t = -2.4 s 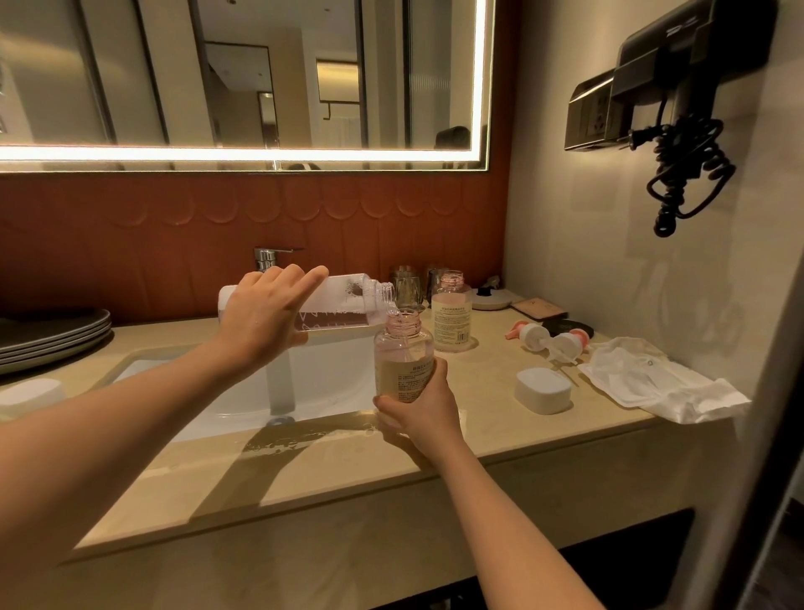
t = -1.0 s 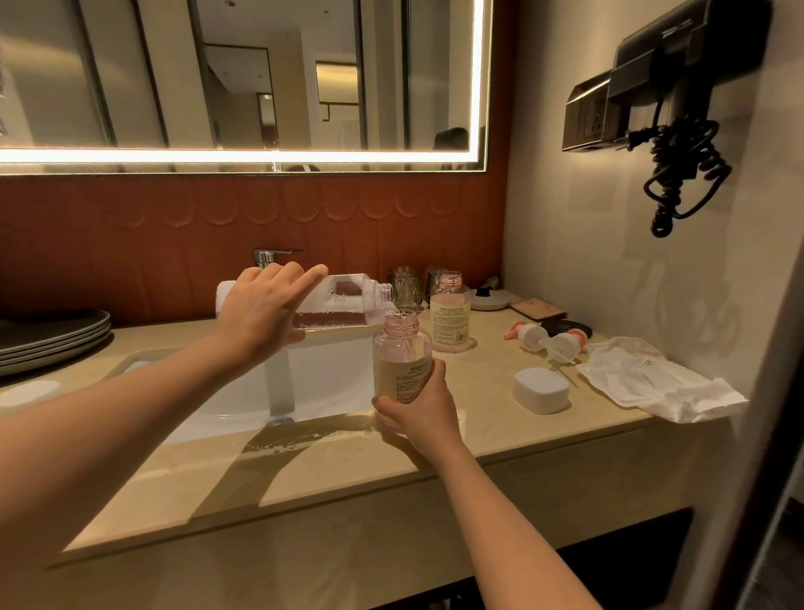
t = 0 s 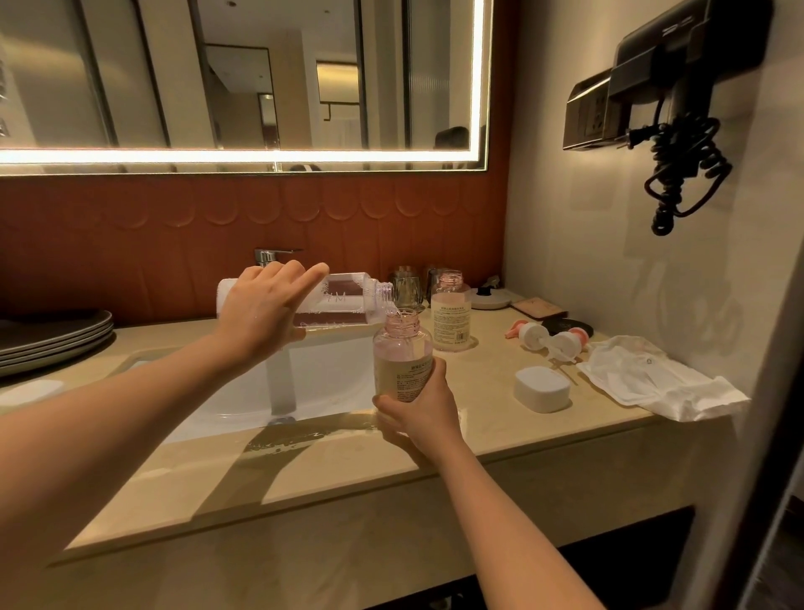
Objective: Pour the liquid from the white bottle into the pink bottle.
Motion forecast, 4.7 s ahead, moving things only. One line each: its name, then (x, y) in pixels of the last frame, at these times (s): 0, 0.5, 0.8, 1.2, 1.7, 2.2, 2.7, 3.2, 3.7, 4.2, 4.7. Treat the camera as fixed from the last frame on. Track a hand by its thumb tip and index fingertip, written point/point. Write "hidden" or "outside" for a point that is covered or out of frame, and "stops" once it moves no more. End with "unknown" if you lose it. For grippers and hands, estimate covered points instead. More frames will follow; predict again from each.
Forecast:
tall clear white bottle: (309, 301) (309, 300) (309, 300) (310, 299) (309, 300) (310, 300) (313, 312) (355, 334) (382, 328) (382, 322) (355, 331)
pink bottle with label: (402, 370) (402, 370) (402, 371) (402, 371) (402, 370) (402, 370) (403, 370) (459, 344) (503, 319) stops
pink bottle with label: (451, 312) (451, 312) (451, 312) (451, 312) (451, 312) (451, 312) (451, 312) (451, 312) (451, 312) (451, 312) (443, 332)
left hand: (296, 342)/(317, 273) (296, 341)/(318, 273) (296, 341)/(318, 271) (296, 339)/(318, 270) (297, 339)/(317, 270) (297, 341)/(318, 273) (306, 346)/(317, 278) (366, 364)/(345, 313) (399, 350)/(371, 308) (396, 341)/(371, 302) (368, 354)/(345, 309)
right hand: (374, 396)/(416, 354) (374, 397)/(417, 355) (375, 396)/(416, 354) (375, 396)/(416, 355) (375, 396)/(416, 355) (374, 397)/(416, 355) (374, 396)/(415, 357) (439, 366)/(486, 337) (480, 332)/(500, 321) (416, 306)/(478, 282) (421, 321)/(457, 291)

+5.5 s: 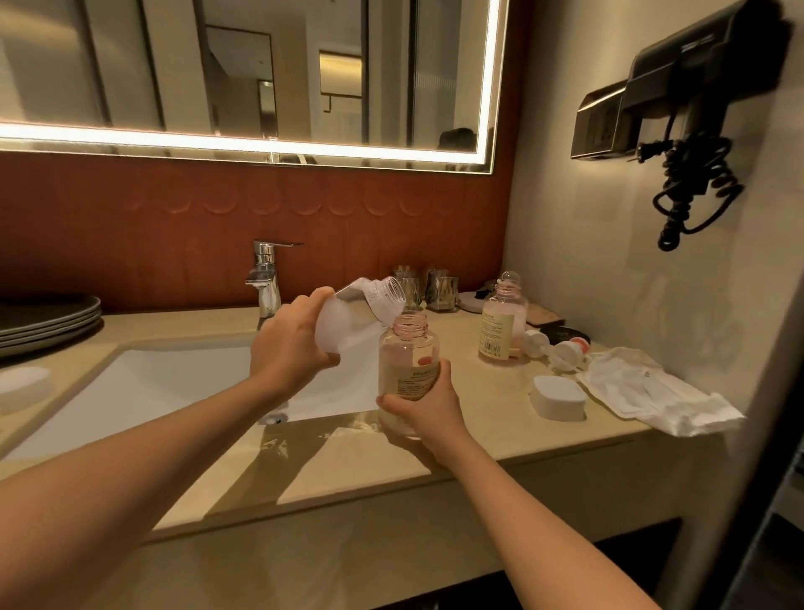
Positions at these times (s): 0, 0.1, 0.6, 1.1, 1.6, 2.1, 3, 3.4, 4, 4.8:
tall clear white bottle: (335, 322) (335, 322) (327, 316) (322, 307) (320, 303) stops
left hand: (343, 354)/(330, 290) (342, 352)/(329, 288) (328, 346)/(329, 285) (315, 346)/(330, 281) (316, 342)/(334, 276) (311, 339)/(333, 273) stops

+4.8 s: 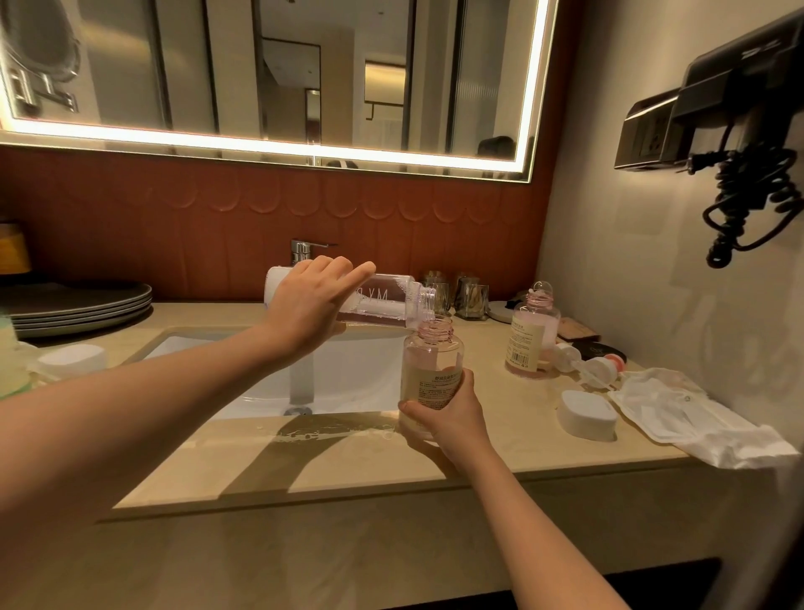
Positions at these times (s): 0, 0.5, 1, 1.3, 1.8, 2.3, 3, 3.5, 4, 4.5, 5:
left hand: (338, 330)/(366, 269) (336, 326)/(367, 268) (336, 324)/(367, 265) (337, 324)/(368, 267) (336, 325)/(366, 267) (337, 323)/(367, 266) (337, 324)/(367, 267) (338, 323)/(368, 266) (339, 321)/(367, 267) (336, 321)/(369, 265) (336, 312)/(368, 263)

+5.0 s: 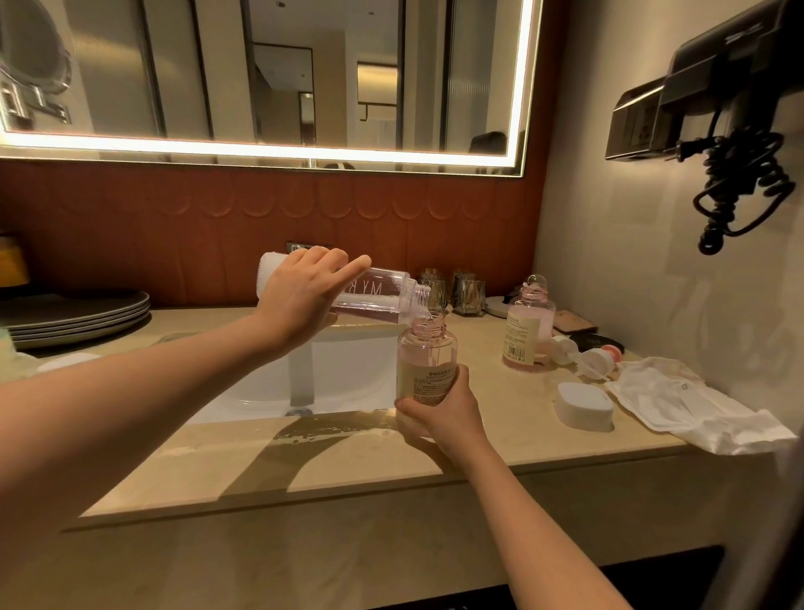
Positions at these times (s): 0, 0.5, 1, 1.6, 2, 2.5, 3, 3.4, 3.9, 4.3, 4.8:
tall clear white bottle: (344, 288) (344, 286) (345, 286) (347, 282) (347, 281) (349, 275) (352, 267) (359, 261) (370, 243) (381, 232) (370, 262)
left hand: (329, 312)/(360, 262) (328, 310)/(360, 262) (328, 307)/(362, 261) (327, 302)/(365, 258) (328, 296)/(365, 256) (330, 286)/(368, 251) (334, 280)/(372, 245) (337, 281)/(381, 241) (341, 269)/(400, 234) (345, 261)/(412, 234) (358, 276)/(395, 240)

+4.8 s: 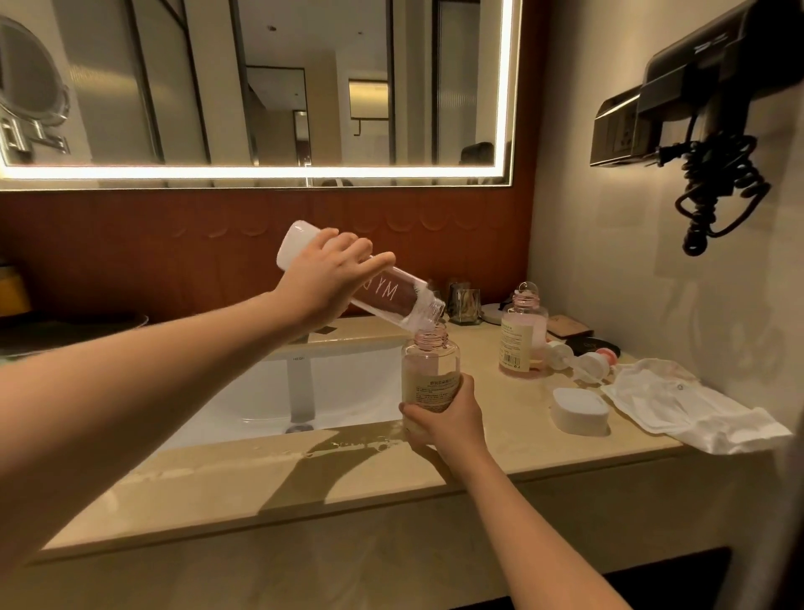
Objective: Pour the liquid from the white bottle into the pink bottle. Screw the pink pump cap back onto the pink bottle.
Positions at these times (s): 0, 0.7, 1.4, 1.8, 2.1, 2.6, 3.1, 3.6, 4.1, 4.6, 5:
tall clear white bottle: (361, 278) (415, 355) (472, 356) (478, 353) (473, 350) stops
pink bottle with label: (431, 381) (498, 349) (486, 345) stops
white square bottle cap: (579, 411) (579, 411) (579, 411) (573, 381) (539, 298) (447, 252) (417, 266) (411, 276) (412, 277) (410, 278) (434, 282)
left hand: (349, 292)/(384, 255) (449, 361)/(408, 326) (509, 381)/(457, 332) (511, 391)/(466, 348) (505, 388)/(460, 347) (503, 384)/(455, 345) (497, 384)/(451, 345) stops
right hand: (397, 405)/(438, 375) (507, 381)/(508, 373) (551, 369)/(560, 356) (549, 388)/(570, 357) (525, 300)/(544, 281) (455, 273)/(459, 248) (441, 280)/(445, 253) (433, 277)/(448, 254) (437, 278)/(446, 249) (447, 284)/(442, 260) (424, 250)/(478, 260)

